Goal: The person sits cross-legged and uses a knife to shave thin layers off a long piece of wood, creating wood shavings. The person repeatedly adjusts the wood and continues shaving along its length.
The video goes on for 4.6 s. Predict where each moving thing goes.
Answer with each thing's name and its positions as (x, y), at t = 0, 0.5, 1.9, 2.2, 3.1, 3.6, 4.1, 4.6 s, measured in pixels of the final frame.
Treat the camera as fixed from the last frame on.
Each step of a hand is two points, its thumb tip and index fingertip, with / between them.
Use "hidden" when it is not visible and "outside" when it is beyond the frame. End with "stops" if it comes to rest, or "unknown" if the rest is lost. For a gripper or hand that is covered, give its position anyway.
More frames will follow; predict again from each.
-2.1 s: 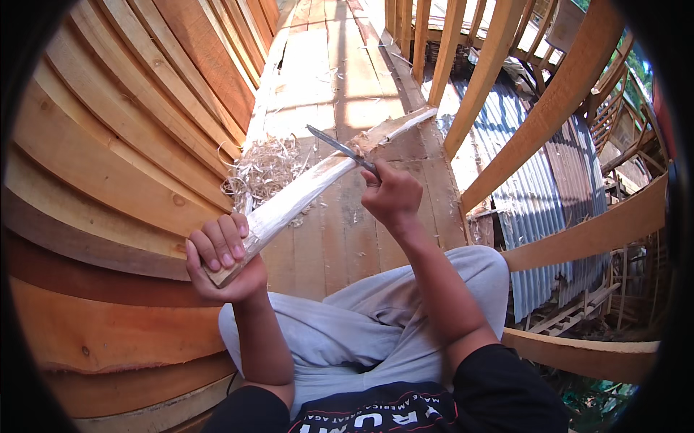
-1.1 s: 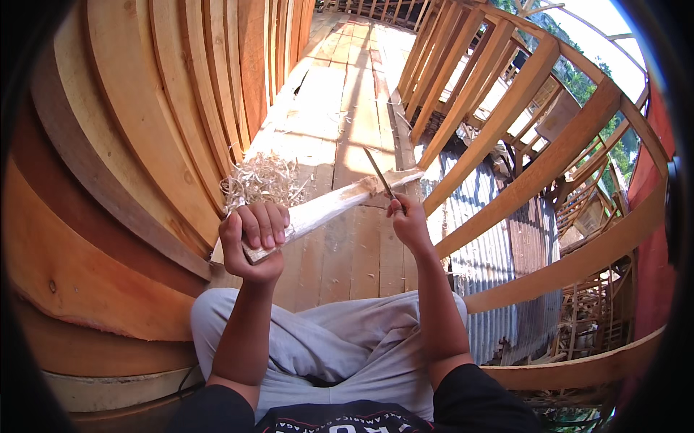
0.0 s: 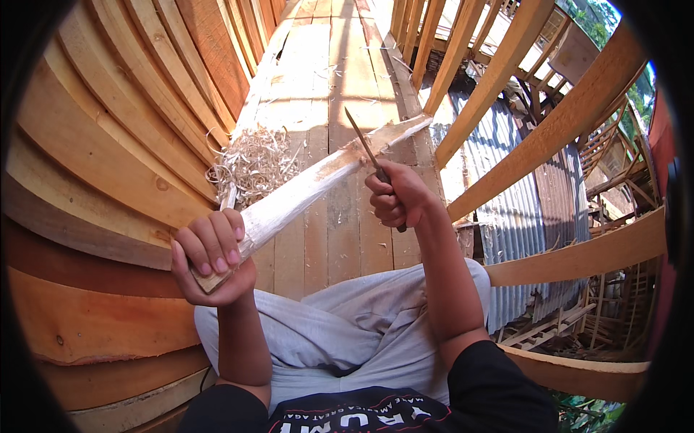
long pale piece of wood: (319, 180) (296, 191) (306, 186) (316, 181) (315, 180) (315, 176) (323, 177) (312, 182)
knife: (369, 150) (390, 81) (339, 157) (316, 172) (286, 192) (301, 177) (339, 159) (293, 192)
right hand: (373, 156)/(393, 187) (399, 92)/(385, 133) (368, 168)/(368, 195) (353, 177)/(352, 204) (345, 177)/(345, 202) (348, 178)/(348, 207) (361, 170)/(359, 198) (348, 180)/(349, 203)

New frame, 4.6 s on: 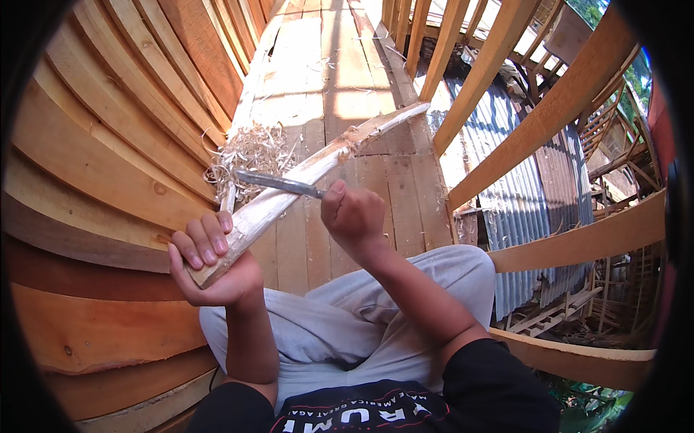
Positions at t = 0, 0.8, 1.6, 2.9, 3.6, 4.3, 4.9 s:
long pale piece of wood: (307, 175) (308, 172) (314, 167) (309, 166) (311, 169) (281, 194) (255, 210)
knife: (291, 186) (319, 160) (326, 143) (338, 133) (346, 130) (410, 81) (263, 58)
left hand: (168, 243)/(193, 264) (173, 239)/(195, 262) (171, 239)/(192, 261) (169, 236)/(191, 259) (171, 242)/(195, 263) (188, 247)/(216, 266) (194, 240)/(224, 256)
right hand: (346, 171)/(348, 194) (363, 159)/(360, 182) (352, 158)/(358, 172) (366, 150)/(363, 161) (357, 143)/(370, 177) (418, 61)/(410, 97) (276, 72)/(295, 70)

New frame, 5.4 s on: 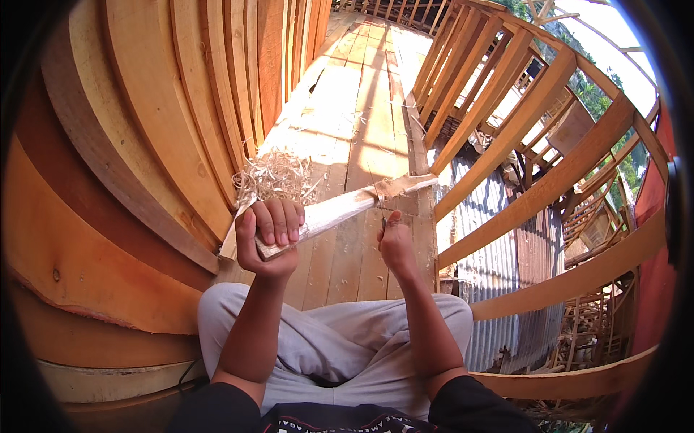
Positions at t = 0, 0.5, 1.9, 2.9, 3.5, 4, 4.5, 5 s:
long pale piece of wood: (347, 205) (364, 203) (365, 204) (373, 210) (369, 206) (351, 203) (363, 209) (367, 208)
knife: (384, 223) (346, 213) (332, 206) (376, 193) (330, 214) (333, 210) (371, 195) (314, 215)
left hand: (247, 211)/(265, 238) (245, 209)/(261, 242) (241, 219)/(252, 247) (253, 230)/(266, 259) (237, 227)/(255, 255) (238, 216)/(249, 242) (250, 228)/(265, 255) (241, 227)/(258, 255)
right hand: (385, 215)/(378, 239) (374, 223)/(366, 244) (357, 223)/(355, 242) (395, 208)/(388, 229) (369, 217)/(366, 241) (359, 224)/(363, 243) (394, 210)/(383, 234) (365, 221)/(360, 245)

